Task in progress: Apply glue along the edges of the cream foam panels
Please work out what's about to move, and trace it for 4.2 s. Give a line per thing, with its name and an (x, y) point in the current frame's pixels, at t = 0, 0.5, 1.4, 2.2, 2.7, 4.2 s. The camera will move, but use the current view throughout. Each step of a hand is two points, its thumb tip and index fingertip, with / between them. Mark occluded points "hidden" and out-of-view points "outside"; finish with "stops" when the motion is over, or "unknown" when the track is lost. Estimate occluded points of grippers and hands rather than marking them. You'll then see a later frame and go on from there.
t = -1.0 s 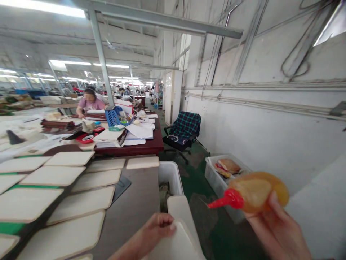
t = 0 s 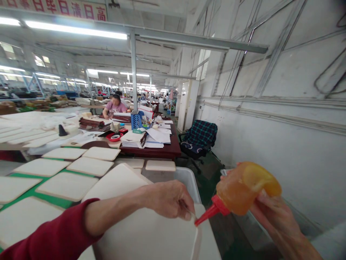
cream foam panel: (142, 227) (137, 230) (147, 232) (143, 229) (143, 221) (148, 218)
amber glue bottle with red nozzle: (263, 196) (246, 192) (247, 195) (249, 200) (251, 200) (230, 186)
left hand: (186, 220)/(193, 230) (185, 207)/(178, 207) (187, 190)/(180, 190) (181, 181)/(172, 182) (171, 171)/(167, 174) (158, 168)/(153, 171)

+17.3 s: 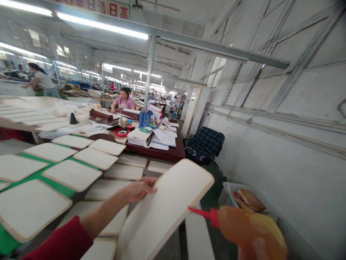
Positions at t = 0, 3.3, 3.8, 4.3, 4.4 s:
cream foam panel: (162, 211) (168, 203) (168, 202) (171, 197) (172, 197)
amber glue bottle with red nozzle: hidden hidden (258, 208) (257, 210) (269, 201)
left hand: (157, 194)/(165, 189) (164, 183)/(164, 179) (165, 183)/(167, 179) (166, 184)/(169, 179) (166, 186)/(170, 180)

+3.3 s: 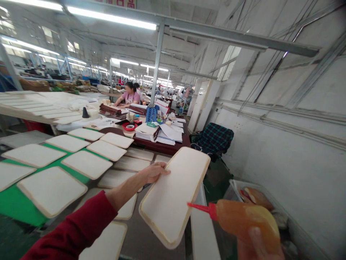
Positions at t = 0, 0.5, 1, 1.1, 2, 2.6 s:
cream foam panel: (175, 195) (175, 194) (179, 189) (179, 190) (179, 187) (181, 192)
amber glue bottle with red nozzle: hidden (271, 207) (270, 209) (284, 200) (295, 200) (304, 200)
left hand: (171, 175)/(172, 172) (173, 176)/(174, 172) (174, 177)/(177, 172) (174, 179)/(178, 173) (170, 179)/(176, 173) (163, 187)/(173, 180)

